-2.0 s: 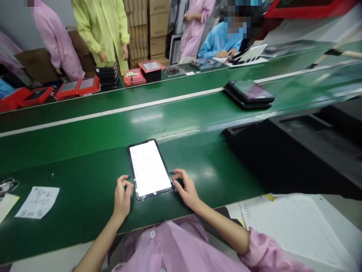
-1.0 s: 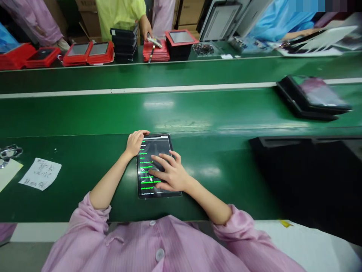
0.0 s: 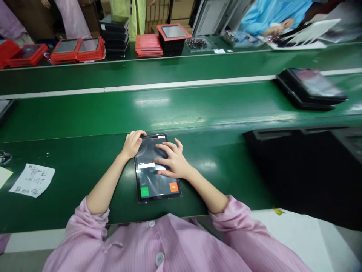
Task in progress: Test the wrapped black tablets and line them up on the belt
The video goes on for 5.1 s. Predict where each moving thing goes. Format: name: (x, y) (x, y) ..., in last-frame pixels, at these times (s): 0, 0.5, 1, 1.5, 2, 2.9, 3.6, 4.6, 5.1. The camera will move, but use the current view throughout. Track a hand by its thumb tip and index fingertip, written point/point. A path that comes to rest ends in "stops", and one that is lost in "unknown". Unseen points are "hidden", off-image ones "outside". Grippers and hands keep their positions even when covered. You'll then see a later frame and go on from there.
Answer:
right hand: (154, 175)/(152, 163) (155, 179)/(150, 166) (166, 141)/(158, 143) (171, 136)/(160, 139) (165, 133)/(165, 136) (156, 138)/(164, 127) (168, 131)/(171, 141) (174, 141)/(175, 131) (170, 155)/(163, 156)

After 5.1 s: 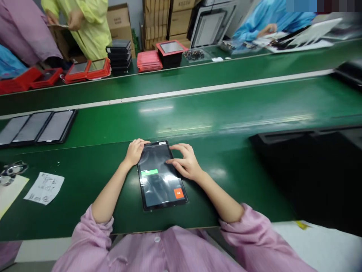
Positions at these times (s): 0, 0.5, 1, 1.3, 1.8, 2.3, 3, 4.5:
wrapped black tablet: (161, 175) (159, 175) (158, 175) (158, 175) (157, 175) (158, 175) (168, 168) (161, 113)
left hand: (143, 142)/(150, 143) (139, 165)/(144, 140) (139, 166)/(144, 142) (140, 165)/(145, 142) (140, 166)/(145, 141) (140, 167)/(145, 142) (147, 156)/(145, 137) (162, 133)/(154, 121)
right hand: (172, 161)/(166, 163) (169, 170)/(163, 172) (181, 148)/(172, 152) (179, 149)/(171, 153) (174, 152)/(169, 154) (172, 154)/(168, 152) (185, 144)/(178, 144) (185, 113)/(180, 111)

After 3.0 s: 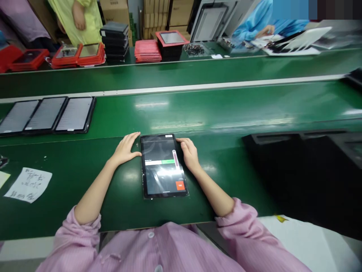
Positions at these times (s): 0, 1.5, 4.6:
wrapped black tablet: (163, 165) (162, 106) (227, 105)
wrapped black tablet: (46, 114) (46, 114) (98, 112)
left hand: (142, 153)/(141, 133) (159, 129)/(151, 117) (77, 124)/(82, 122)
right hand: (182, 141)/(174, 141) (184, 110)/(179, 107) (178, 96)/(180, 91)

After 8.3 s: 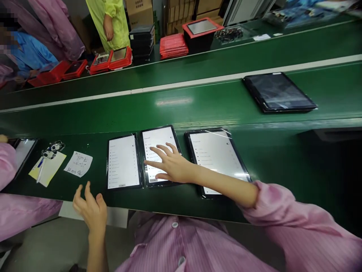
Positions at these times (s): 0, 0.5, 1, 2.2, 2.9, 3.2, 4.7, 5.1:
wrapped black tablet: (123, 161) (123, 161) (123, 161) (125, 160) (124, 161) (124, 162) (128, 165) (129, 167)
left hand: (100, 192)/(92, 181) (122, 183)/(120, 170) (158, 176)/(149, 161) (112, 174)/(110, 161) (109, 168)/(104, 158) (111, 155)/(109, 144) (132, 135)/(129, 138) (134, 135)/(130, 138)
right hand: (155, 176)/(146, 163) (203, 168)/(196, 160) (241, 178)/(231, 167) (184, 171)/(180, 157) (173, 162)/(174, 149) (220, 174)/(217, 159) (180, 144)/(174, 134) (167, 137)/(166, 130)

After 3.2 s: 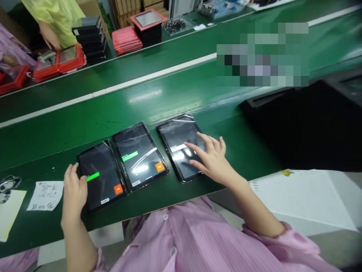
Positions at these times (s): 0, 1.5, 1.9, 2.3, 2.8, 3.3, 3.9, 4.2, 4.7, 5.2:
left hand: (83, 174)/(78, 161) (103, 143)/(102, 147) (106, 143)/(103, 147) (106, 144)/(104, 147) (109, 148)/(105, 147) (114, 140)/(116, 141) (106, 135)/(114, 138) (141, 125)/(143, 121) (147, 114)/(143, 125) (157, 133)/(157, 123)
right hand: (191, 157)/(186, 144) (151, 141)/(144, 132) (139, 136)/(137, 129) (176, 129)/(171, 127) (163, 135)/(160, 130) (183, 118)/(177, 122) (208, 107)/(192, 109) (206, 107)/(190, 109) (200, 106)/(189, 109) (197, 105)/(183, 112)

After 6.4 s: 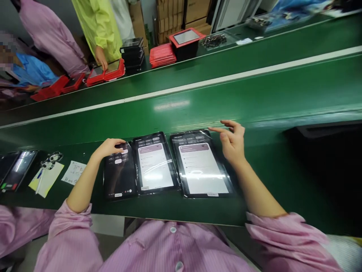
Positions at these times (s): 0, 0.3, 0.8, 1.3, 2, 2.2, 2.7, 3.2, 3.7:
left hand: (125, 150)/(126, 143) (114, 160)/(118, 155) (112, 155)/(118, 150) (114, 177)/(123, 171) (118, 175)/(124, 162) (122, 162)/(126, 156) (132, 151)/(127, 142) (132, 154)/(125, 147) (131, 152)/(126, 147)
right hand: (220, 132)/(209, 129) (206, 157)/(197, 148) (161, 160)/(162, 145) (170, 184)/(168, 164) (208, 175)/(208, 161) (212, 169)/(211, 154) (213, 146)/(212, 141) (213, 148)/(214, 145) (213, 148)/(213, 142)

